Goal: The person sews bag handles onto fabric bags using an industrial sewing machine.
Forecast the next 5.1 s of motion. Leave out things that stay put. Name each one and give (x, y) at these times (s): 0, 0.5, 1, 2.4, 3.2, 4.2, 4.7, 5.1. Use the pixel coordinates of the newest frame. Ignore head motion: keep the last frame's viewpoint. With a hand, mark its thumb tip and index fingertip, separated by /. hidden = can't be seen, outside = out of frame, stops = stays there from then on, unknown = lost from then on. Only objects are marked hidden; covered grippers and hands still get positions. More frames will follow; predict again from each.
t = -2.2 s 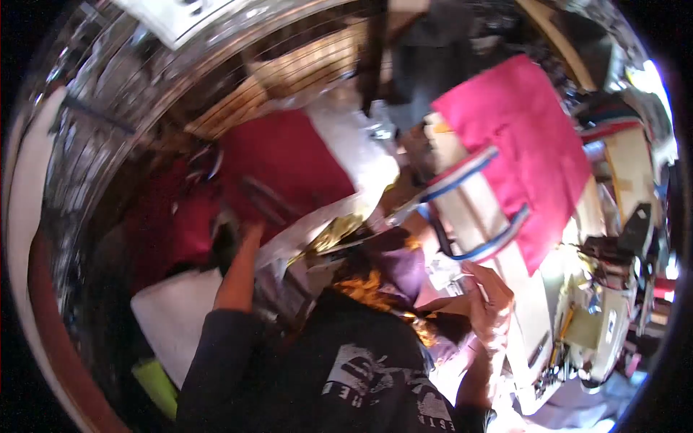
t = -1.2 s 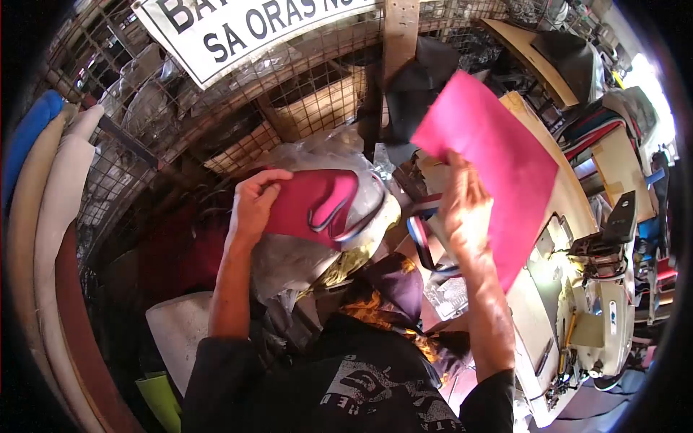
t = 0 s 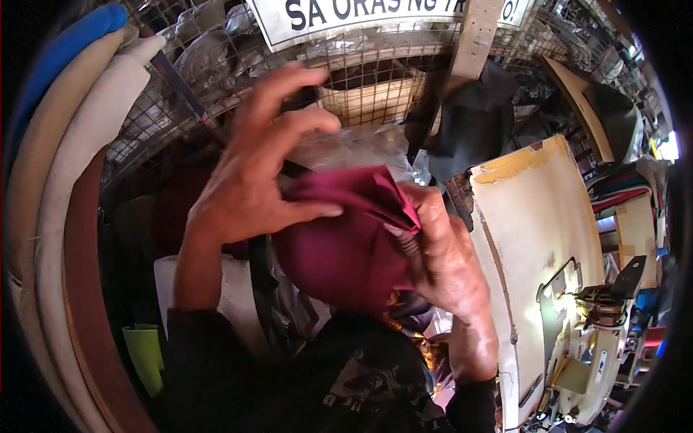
pink fabric bag with striped handles: (346, 238) (411, 266) (450, 213) (538, 266) (540, 321) (503, 310) (270, 103) (204, 208)
left hand: (334, 188)/(332, 123) (379, 250)/(417, 177) (408, 206)/(457, 157) (441, 293)/(462, 267) (428, 330)/(450, 315) (405, 282)/(399, 265) (143, 139)/(143, 124) (151, 252)/(148, 243)
right hand: (398, 228)/(392, 182) (487, 237)/(484, 205) (541, 179)/(546, 124) unknown

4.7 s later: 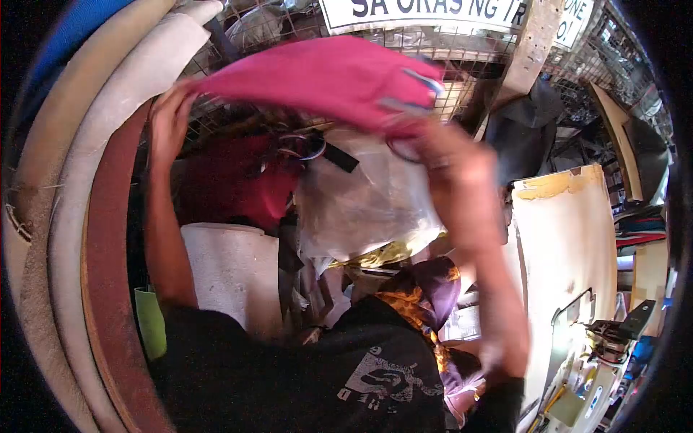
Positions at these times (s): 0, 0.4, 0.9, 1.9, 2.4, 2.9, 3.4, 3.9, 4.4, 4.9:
pink fabric bag with striped handles: (325, 84) (240, 180) hidden hidden hidden hidden hidden hidden hidden hidden
left hand: (190, 101)/(191, 86) (178, 217)/(176, 207) (435, 195)/(449, 184) (569, 318)/(584, 308) (565, 328)/(580, 322) (465, 269)/(463, 269) (443, 259)/(441, 259) (453, 269)/(452, 270) (486, 277)/(486, 281) (500, 277)/(498, 281)
right hand: (418, 155)/(399, 130) (406, 270)/(399, 253) (461, 362)/(466, 355) (529, 412)/(537, 412) stops

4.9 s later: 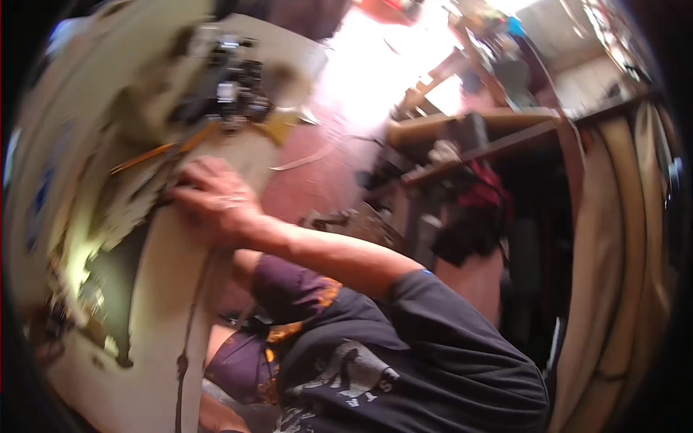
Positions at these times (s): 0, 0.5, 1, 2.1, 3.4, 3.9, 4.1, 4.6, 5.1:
small black cylinder: hidden hidden hidden hidden (96, 373) (99, 377) (100, 378) (94, 398) (97, 389)
left hand: (159, 333)/(160, 324) (163, 327)/(166, 318) (165, 326)/(169, 317) (189, 386)/(185, 372) (100, 395)/(89, 392) (100, 396)/(85, 392) (104, 398)/(87, 394) (95, 390)/(82, 387) (99, 389)/(82, 389)
right hand: (187, 209)/(173, 196) (187, 213)/(177, 195) (186, 214)/(176, 195) (180, 207)/(167, 196) (162, 295)/(126, 282) (162, 295)/(137, 282) (162, 305)/(137, 289) (163, 305)/(143, 282) (166, 303)/(145, 282)

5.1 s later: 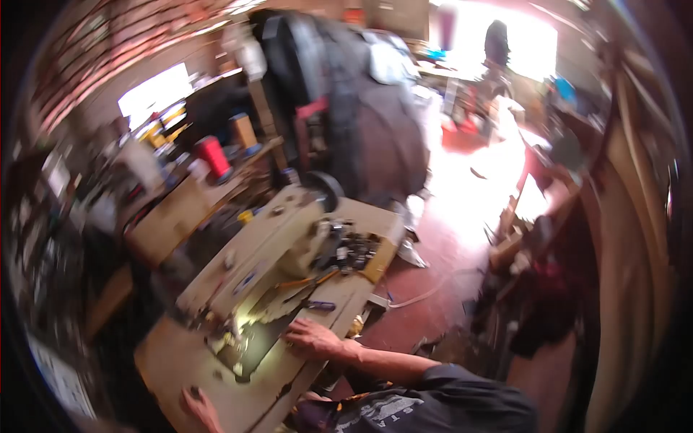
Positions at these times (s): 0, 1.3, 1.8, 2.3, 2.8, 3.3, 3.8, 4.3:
right hand: (291, 351)/(283, 337) (288, 350)/(280, 340) (288, 351)/(279, 340) (277, 344)/(269, 334) (229, 324)/(225, 317) (222, 316)/(217, 307) (219, 318)/(219, 311) (229, 320)/(231, 317)

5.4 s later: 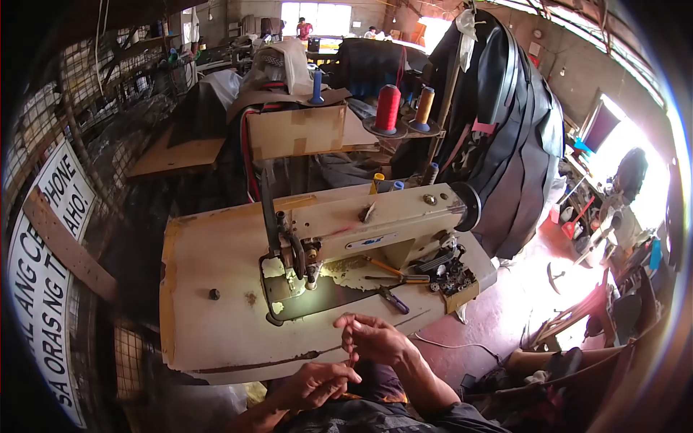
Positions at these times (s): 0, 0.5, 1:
left hand: (346, 382)/(358, 377) (331, 360)/(343, 355) (311, 350)/(307, 335)
right hand: (355, 319)/(338, 324) (419, 300)/(412, 302) (412, 298)/(412, 291)

